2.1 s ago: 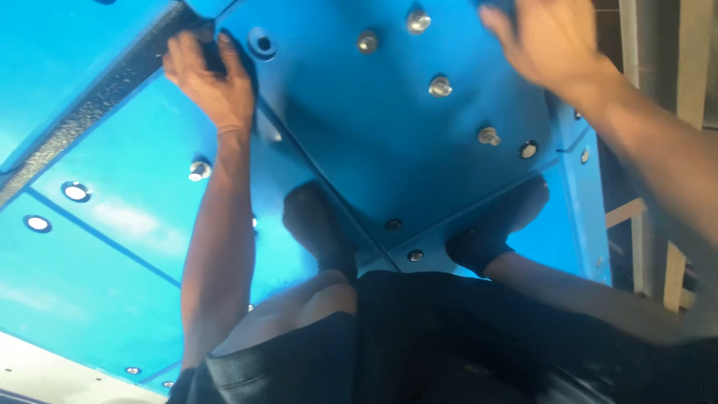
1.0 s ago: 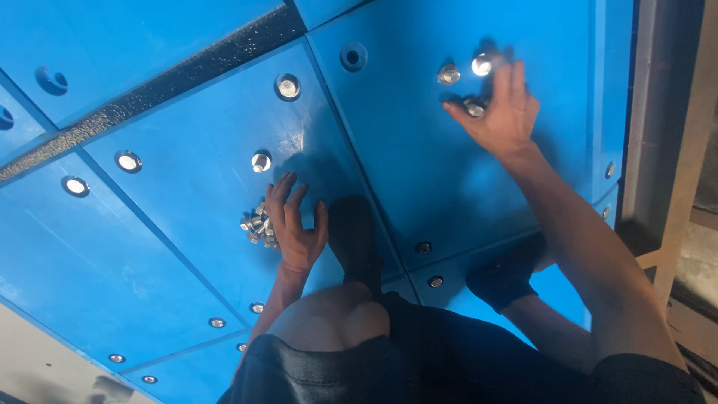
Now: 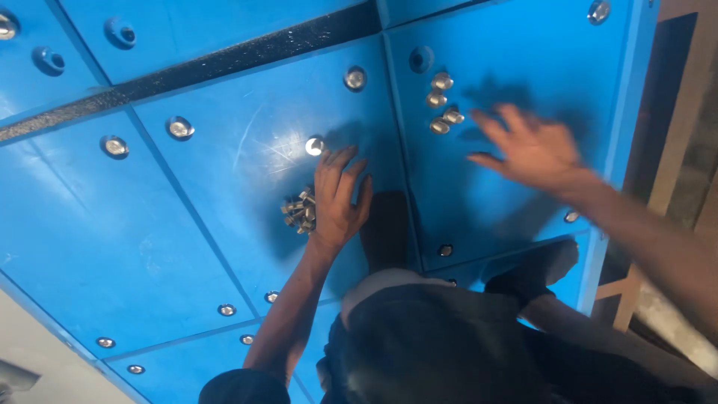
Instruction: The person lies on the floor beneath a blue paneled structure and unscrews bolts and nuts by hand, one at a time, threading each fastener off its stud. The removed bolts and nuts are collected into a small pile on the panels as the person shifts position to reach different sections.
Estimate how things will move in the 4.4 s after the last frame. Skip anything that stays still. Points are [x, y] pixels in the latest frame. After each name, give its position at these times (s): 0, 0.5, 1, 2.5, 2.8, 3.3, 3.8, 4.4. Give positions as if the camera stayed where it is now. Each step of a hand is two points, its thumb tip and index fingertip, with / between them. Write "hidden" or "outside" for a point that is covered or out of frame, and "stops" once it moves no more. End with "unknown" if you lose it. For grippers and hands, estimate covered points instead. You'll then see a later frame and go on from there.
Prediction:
left hand: [365, 180]/[362, 163] [340, 242]/[289, 218] [330, 71]/[309, 18] outside outside outside unknown

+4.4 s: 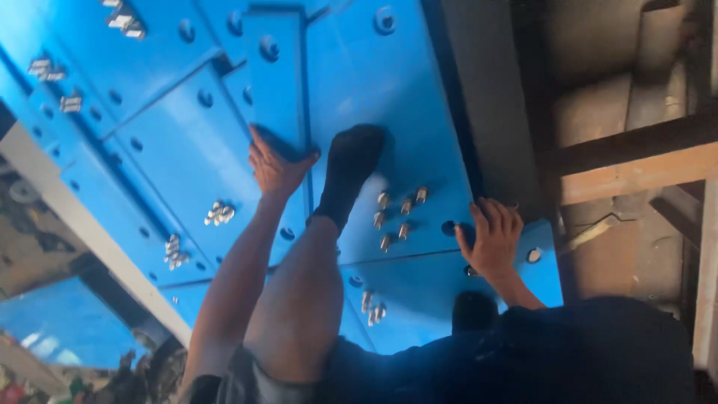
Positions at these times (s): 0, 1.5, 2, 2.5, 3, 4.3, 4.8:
narrow blue plastic strip: [278, 123] [519, 120] [520, 125] [546, 129] [541, 123] [528, 111] [531, 110]
steel bolt with washer: hidden [437, 199] [466, 216] [495, 233] [550, 209] [526, 206] [525, 204]
left hand: [315, 157]/[245, 128] [470, 123]/[546, 117] [470, 134]/[549, 126] [474, 134]/[549, 127] [470, 135]/[545, 127] stops
right hand: [456, 231]/[471, 209] [424, 253]/[441, 245] [426, 202]/[443, 192] [487, 232]/[495, 225] [550, 220]/[568, 212] [532, 221]/[537, 207] [524, 210]/[531, 216]

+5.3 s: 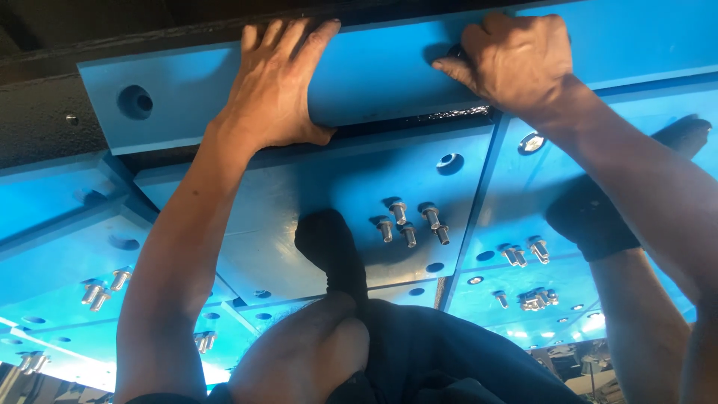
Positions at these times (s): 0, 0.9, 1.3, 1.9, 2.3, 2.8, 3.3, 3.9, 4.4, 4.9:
left hand: [326, 138]/[333, 27] [322, 138]/[332, 31] [323, 139]/[331, 31] [322, 137]/[331, 29] [324, 136]/[332, 28] [322, 137]/[332, 27] [325, 135]/[330, 26] [342, 122]/[326, 19] [350, 112]/[325, 44] [302, 70]/[274, 28]
right hand: [447, 73]/[482, 44] [490, 75]/[462, 47] [485, 78]/[469, 39] [470, 83]/[459, 50] [453, 67]/[480, 44] [463, 78]/[467, 40] [460, 69]/[469, 36] [465, 67]/[474, 26] [463, 70]/[474, 38] [461, 52]/[477, 30]

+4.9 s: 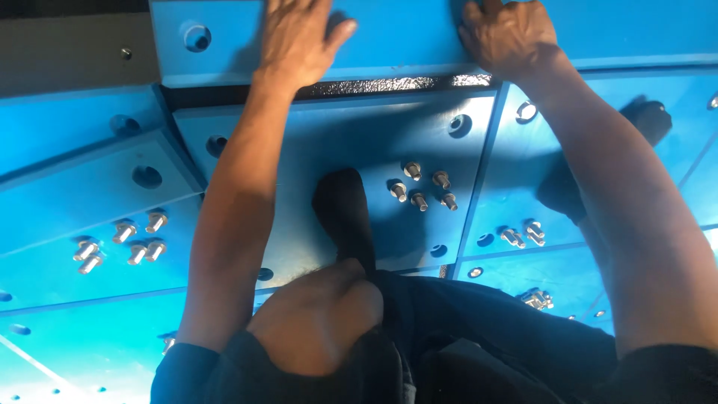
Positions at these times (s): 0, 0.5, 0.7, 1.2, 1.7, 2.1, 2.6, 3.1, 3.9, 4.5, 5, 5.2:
narrow blue plastic strip: [325, 34] [323, 44] [320, 45] [319, 44] [319, 43] [313, 48] [300, 55] [295, 56] [300, 57] [306, 58] [300, 46] [302, 44]
steel bolt with washer: [413, 171] [413, 171] [413, 171] [413, 171] [413, 171] [395, 168] [260, 6] [175, 28] [159, 7] [180, 46] [187, 46] [189, 45]
right hand: [468, 29]/[479, 14] [483, 45]/[477, 16] [496, 43]/[473, 18] [462, 35]/[473, 18] [431, 173]/[416, 154] [397, 183]/[391, 173] [259, 26]/[230, 3] [182, 36]/[162, 23] [165, 11]/outside [186, 41]/[164, 39] [185, 36]/[168, 39] [192, 37]/[177, 39]

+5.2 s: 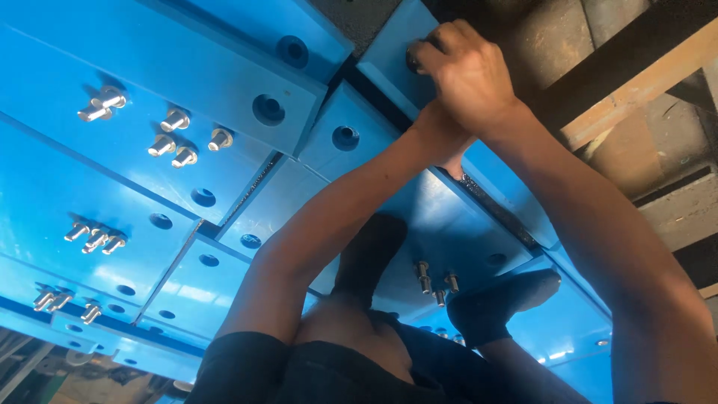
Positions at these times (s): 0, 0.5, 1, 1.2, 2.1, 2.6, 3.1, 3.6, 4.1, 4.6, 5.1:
narrow blue plastic strip: [471, 129] [477, 133] [485, 137] [483, 147] [496, 153] [499, 159] [502, 163] [506, 171] [505, 171] [507, 160] [494, 152]
left hand: [455, 178]/[481, 123] [456, 179]/[481, 126] [466, 184]/[516, 110] [466, 174]/[510, 112] [470, 178]/[519, 117] [477, 166]/[524, 118] [475, 165]/[518, 119] [468, 175]/[520, 126] [476, 166]/[521, 125] [482, 170]/[519, 115] [461, 166]/[494, 117]
right hand: [429, 63]/[418, 52] [421, 62]/[427, 43] [405, 82]/[437, 44] [424, 68]/[440, 38] [412, 70]/[416, 52] [408, 68]/[414, 58] [417, 75]/[418, 59] [416, 86]/[402, 55] [397, 57]/[407, 58] [411, 70]/[411, 41] [448, 96]/[462, 69]

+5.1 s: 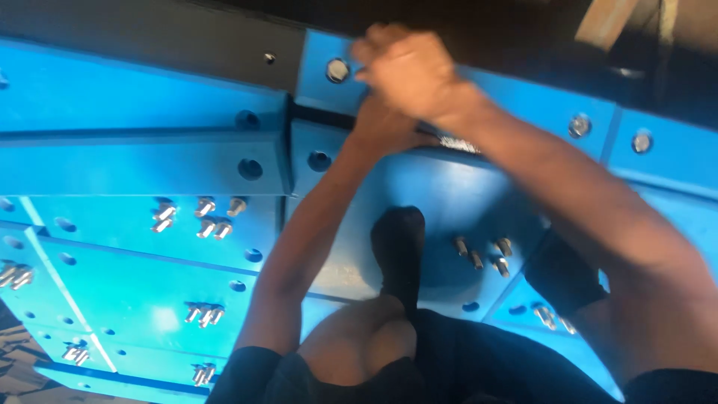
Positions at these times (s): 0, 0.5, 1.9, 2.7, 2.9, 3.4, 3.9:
left hand: [437, 127]/[436, 69] [386, 129]/[376, 71] [303, 116]/[296, 84] [260, 166]/[213, 152] [245, 186]/[229, 186] unknown
right hand: [380, 77]/[377, 49] [606, 140]/[620, 111] outside/[716, 116] [658, 152]/[638, 137] [660, 147]/[634, 127] [499, 166]/[488, 156] [440, 112]/[451, 105]

